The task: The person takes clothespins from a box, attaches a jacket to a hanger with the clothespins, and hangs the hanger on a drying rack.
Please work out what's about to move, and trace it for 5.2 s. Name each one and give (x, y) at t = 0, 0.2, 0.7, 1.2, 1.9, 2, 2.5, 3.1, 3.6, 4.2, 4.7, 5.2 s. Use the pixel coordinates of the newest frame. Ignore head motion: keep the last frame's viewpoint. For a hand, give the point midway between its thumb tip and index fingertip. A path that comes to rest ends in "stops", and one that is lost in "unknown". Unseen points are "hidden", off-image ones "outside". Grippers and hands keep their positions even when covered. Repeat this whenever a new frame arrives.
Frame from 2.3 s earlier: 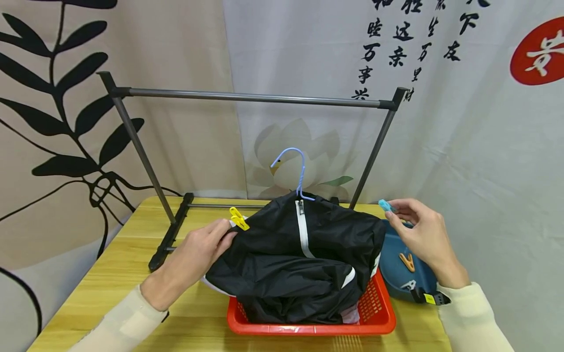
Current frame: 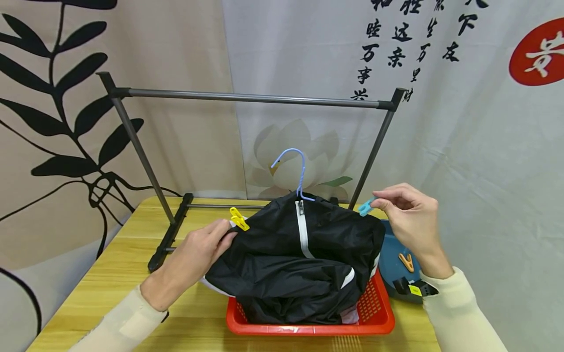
light blue clothespin: (367, 207) (365, 207) (361, 213) (360, 213) (363, 213) (363, 213) (366, 216) (371, 216) (375, 215) (381, 214) stops
left hand: (227, 238) (229, 238) (228, 237) (229, 237) (230, 238) (230, 237) (229, 237) (224, 227) (205, 232) (214, 263) (221, 271) (222, 271)
right hand: (368, 199) (367, 198) (359, 201) (355, 203) (352, 217) (352, 222) (358, 229) (364, 225) (369, 223) (376, 223) stops

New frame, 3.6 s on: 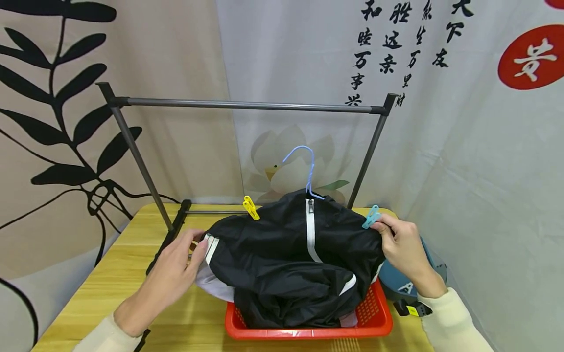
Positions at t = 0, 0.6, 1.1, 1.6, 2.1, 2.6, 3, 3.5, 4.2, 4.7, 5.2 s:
black jacket on blue hanger with yellow clothespin: (300, 258) (302, 257) (301, 258) (302, 258) (300, 257) (295, 256) (290, 255) (286, 254) stops
red plastic basket: (308, 302) (308, 302) (307, 303) (308, 303) (301, 302) (287, 301) (273, 301) (254, 298) (238, 293) stops
lavender jacket on pink hanger: (215, 285) (215, 285) (220, 278) (220, 278) (213, 276) (202, 271) (191, 265) (181, 261) (175, 262) stops
left hand: (204, 238) (213, 269) (220, 277) (221, 277) (214, 278) (199, 279) (185, 278) (167, 280) (150, 280) (146, 276) (173, 265)

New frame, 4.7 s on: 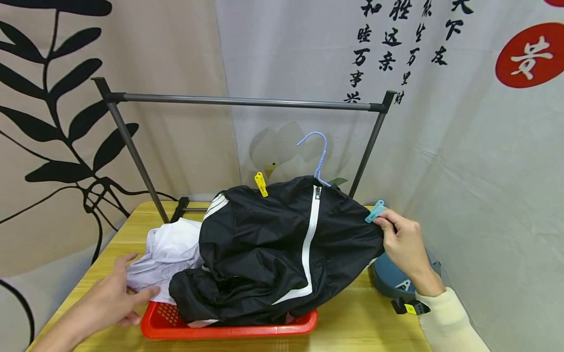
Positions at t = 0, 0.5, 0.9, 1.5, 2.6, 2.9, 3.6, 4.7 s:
black jacket on blue hanger with yellow clothespin: (282, 250) (282, 250) (282, 249) (285, 248) (299, 240) (296, 241) (302, 239) (308, 218)
left hand: (143, 274) (170, 263) (243, 287) (258, 292) (260, 251) (275, 275) (285, 279) (278, 209)

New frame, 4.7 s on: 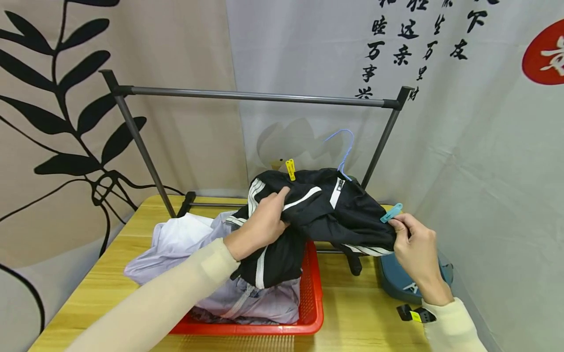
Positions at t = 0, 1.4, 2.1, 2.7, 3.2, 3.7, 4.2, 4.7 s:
black jacket on blue hanger with yellow clothespin: (315, 217) (349, 199) (350, 206) (349, 209) stops
light blue clothespin: (391, 213) (404, 206) (406, 208) stops
left hand: (284, 207) (318, 174) (314, 214) (321, 240) (308, 233) (280, 216) (248, 196) (208, 180)
right hand: (387, 220) (398, 215) stops

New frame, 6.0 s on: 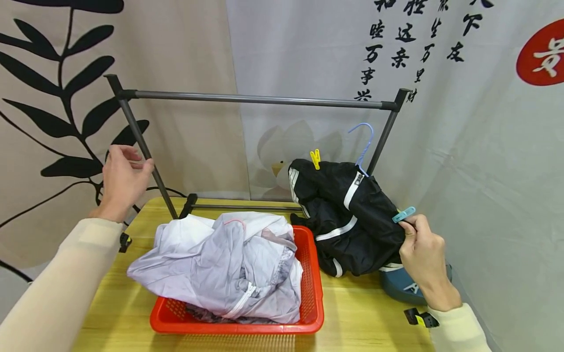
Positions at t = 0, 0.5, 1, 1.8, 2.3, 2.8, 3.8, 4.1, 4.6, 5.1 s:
black jacket on blue hanger with yellow clothespin: (345, 214) (344, 214) (345, 214) (346, 202) (343, 190) (333, 192) (326, 200) stops
light blue clothespin: (404, 214) (404, 214) (404, 214) (409, 198) (405, 177) (389, 171) (374, 182) stops
left hand: (136, 155) (136, 143) (139, 145) (139, 145) (139, 145) (138, 145) (139, 145) (139, 145) (139, 144) (140, 153)
right hand: (398, 222) (398, 223) (398, 223) (402, 206) (398, 184) (384, 178) (369, 190) (369, 190) (373, 191) (375, 204)

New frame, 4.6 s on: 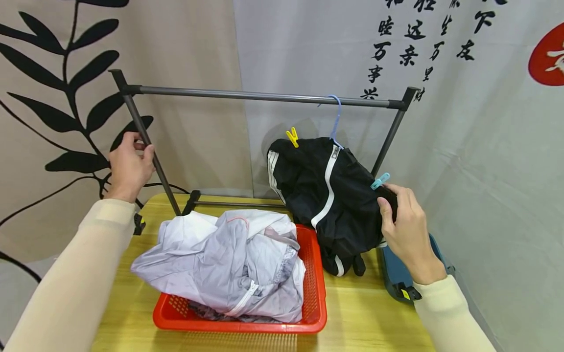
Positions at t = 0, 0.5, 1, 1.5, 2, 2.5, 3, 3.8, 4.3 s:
lavender jacket on pink hanger: (227, 264) (227, 264) (227, 264) (227, 264) (227, 264) (227, 264) (229, 265) (238, 256) (236, 252)
left hand: (143, 140) (144, 149) (161, 167) (210, 196) (234, 213) (237, 219) (236, 214) (245, 199) (248, 188)
right hand: (378, 192) (380, 205) (363, 223) (340, 232) (325, 239) (315, 242) (304, 244) (285, 249) (277, 259)

